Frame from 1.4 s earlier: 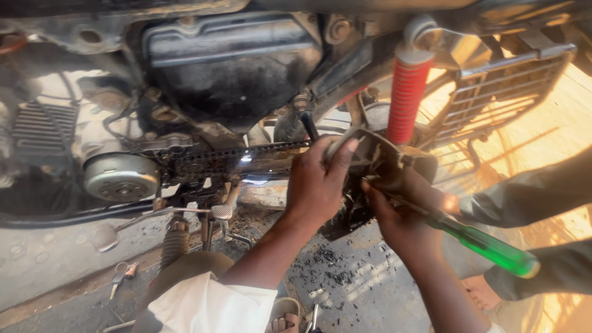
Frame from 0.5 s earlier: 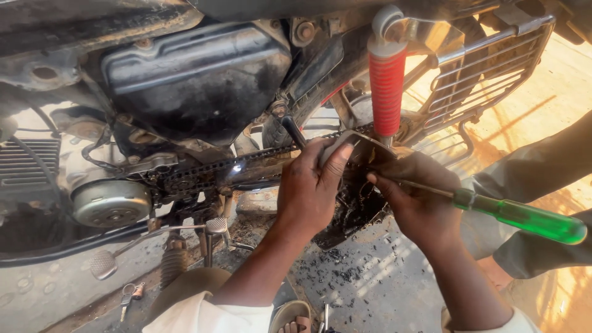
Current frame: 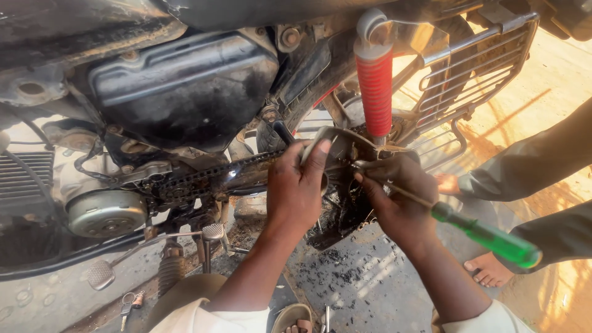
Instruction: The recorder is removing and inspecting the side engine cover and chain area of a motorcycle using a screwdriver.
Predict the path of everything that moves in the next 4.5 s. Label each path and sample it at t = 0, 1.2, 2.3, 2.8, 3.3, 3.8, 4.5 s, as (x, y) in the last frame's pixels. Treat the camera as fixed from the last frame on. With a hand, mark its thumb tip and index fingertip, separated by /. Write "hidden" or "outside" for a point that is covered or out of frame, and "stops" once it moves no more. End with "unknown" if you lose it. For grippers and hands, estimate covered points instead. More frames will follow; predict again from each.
green-handled screwdriver: (443, 213) (484, 215) (417, 206) (419, 202) (416, 186) (408, 228) (408, 205)
greasy metal engine side cover: (342, 187) (349, 180) (334, 176) (329, 176) stops
left hand: (327, 144)/(327, 157) (317, 137)/(318, 143) (308, 133)/(303, 141) (300, 134)/(295, 141) (301, 136)/(298, 144) (306, 136)/(301, 146) (300, 136)/(298, 145)
right hand: (360, 176)/(369, 173) (399, 179)/(412, 175) (378, 188)/(378, 182) (368, 183)/(365, 178) (372, 169)/(365, 174) (382, 177)/(377, 166) (368, 179)/(365, 169)

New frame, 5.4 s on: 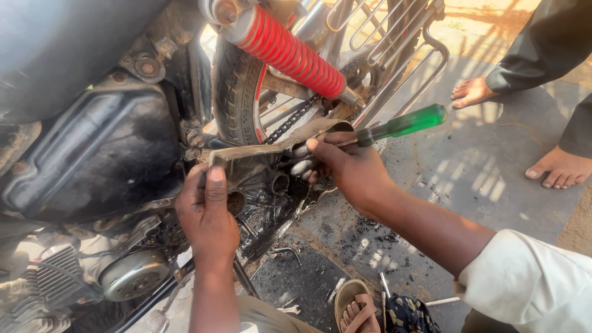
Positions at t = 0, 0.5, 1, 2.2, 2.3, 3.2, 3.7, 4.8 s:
green-handled screwdriver: (367, 137) (359, 175) (368, 191) (367, 191) (371, 175) (369, 152) (346, 172) (368, 165)
greasy metal engine side cover: (271, 187) (265, 188) (257, 193) (246, 197) stops
left hand: (218, 169)/(227, 164) (218, 165)/(226, 160) (213, 168)/(228, 169) (207, 168)/(225, 170) (207, 169)/(225, 170) (202, 174)/(221, 171) stops
right hand: (312, 147)/(308, 155) (304, 185)/(298, 186) (301, 184)/(296, 180) (303, 187)/(297, 187) (313, 180)/(303, 183) (322, 163)/(321, 171) (286, 182)/(288, 179) (301, 179)/(300, 177)

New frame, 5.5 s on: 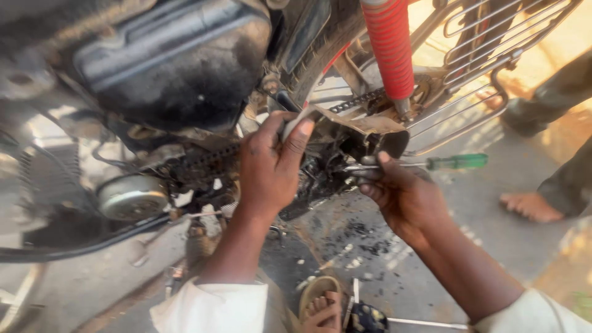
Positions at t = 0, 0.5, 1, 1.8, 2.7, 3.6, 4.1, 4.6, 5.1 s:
green-handled screwdriver: (426, 165) (419, 193) (425, 212) (507, 239) (486, 229) (510, 183) (474, 127) (483, 130) (481, 223)
greasy metal engine side cover: (327, 159) (348, 151) (351, 157) (340, 153) (330, 158) (327, 153) (330, 154) (329, 155) (338, 151)
left hand: (308, 123)/(306, 126) (319, 116)/(315, 116) (319, 117)/(318, 117) (310, 115)/(306, 115) (300, 123)/(298, 121) (305, 115)/(297, 128) (305, 115)/(298, 124) (305, 119)/(299, 125) (310, 113)/(303, 119)
right hand: (380, 157)/(370, 158) (383, 161)/(372, 162) (390, 176)/(381, 165) (424, 211)/(416, 198) (454, 200)/(445, 198) (462, 170)/(454, 178) (450, 134)/(443, 139) (466, 131)/(455, 140) (435, 187)/(418, 192)

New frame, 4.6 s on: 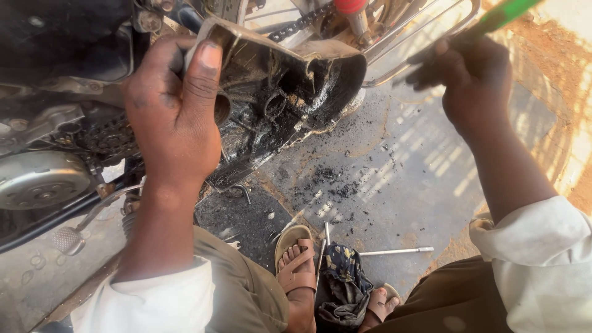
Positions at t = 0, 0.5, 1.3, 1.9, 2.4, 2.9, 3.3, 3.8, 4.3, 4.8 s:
green-handled screwdriver: (462, 39) (467, 159) (400, 151) (354, 171) (348, 178) (364, 174) (365, 172) (355, 156) (341, 152) (335, 158)
greasy metal engine side cover: (265, 104) (280, 96) (279, 99) (279, 98) (285, 93) (282, 96) (276, 97) (273, 102) (246, 107) (221, 107)
left hand: (213, 54)/(218, 68) (223, 45)/(224, 59) (213, 48)/(217, 55) (210, 52)/(212, 55) (209, 39)/(215, 53) (207, 48)/(212, 52) (213, 49)/(215, 57) (217, 53)/(222, 59) (202, 62)/(213, 65) (188, 72)/(205, 73)
right hand: (442, 44)/(429, 58) (407, 123)/(388, 132) (355, 148)/(339, 127) (332, 158)/(320, 139) (331, 166)/(322, 132) (335, 146)/(330, 120) (348, 145)/(333, 123) (341, 135)/(326, 109) (315, 131)/(297, 117) (311, 138)/(300, 133)

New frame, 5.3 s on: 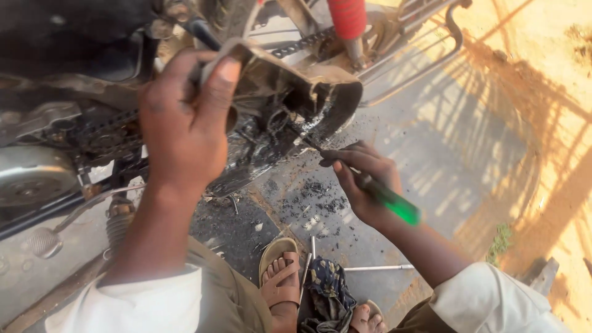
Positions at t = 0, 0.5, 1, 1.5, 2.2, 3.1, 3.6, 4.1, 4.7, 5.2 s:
green-handled screwdriver: (363, 180) (393, 163) (399, 150) (384, 125) (390, 131) (404, 135) (392, 178) (412, 147) (418, 132) (390, 126)
greasy metal engine side cover: (270, 120) (301, 103) (264, 103) (254, 96) (263, 103) (259, 116) (242, 122) (236, 130) (247, 130) (250, 127)
left hand: (236, 73)/(236, 79) (243, 48)/(240, 64) (179, 47)/(187, 38) (163, 36)/(174, 37) (177, 46)/(191, 47) (196, 68)/(205, 73) (189, 86)/(206, 88) (186, 101)/(201, 92) (183, 97)/(197, 94) (188, 92)/(197, 96)
right hand: (335, 164)/(326, 157) (360, 150)/(351, 143) (372, 136)/(361, 124) (365, 112)/(349, 116) (363, 120)/(355, 125) (376, 119)/(374, 114) (370, 153)/(364, 151) (370, 135)/(362, 136) (378, 123)/(364, 123) (360, 116)/(349, 121)

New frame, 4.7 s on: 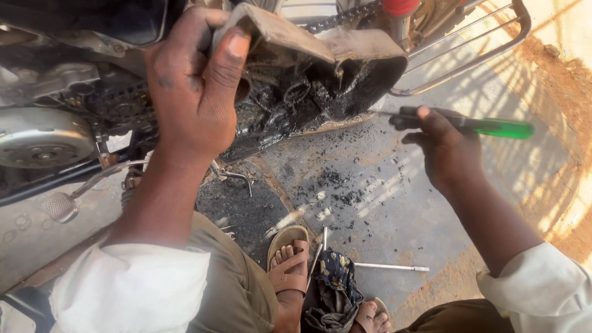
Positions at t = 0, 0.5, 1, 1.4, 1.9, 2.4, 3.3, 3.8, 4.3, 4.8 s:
green-handled screwdriver: (462, 124) (430, 116) (441, 106) (451, 119) (448, 112) (446, 109) (423, 125) (362, 193) (382, 140) (423, 113)
greasy metal engine side cover: (290, 90) (293, 88) (298, 81) (301, 84) (302, 81) (288, 80) (312, 79) (285, 94) (286, 96) (289, 101)
left hand: (231, 39)/(241, 44) (236, 35)/(241, 47) (237, 34)/(243, 42) (242, 26)/(243, 46) (238, 19)/(236, 38) (217, 30)/(207, 43) (251, 25)/(246, 34) (226, 41)/(223, 51) (232, 45)/(227, 51) (237, 52)/(237, 59)
right hand: (420, 110)/(402, 110) (399, 101)/(385, 107) (408, 99)/(394, 100) (417, 107)/(408, 111) (414, 104)/(406, 116) (414, 97)/(403, 97) (390, 115)/(381, 115) (357, 158)/(349, 143) (354, 131)/(347, 123) (381, 116)/(382, 115)

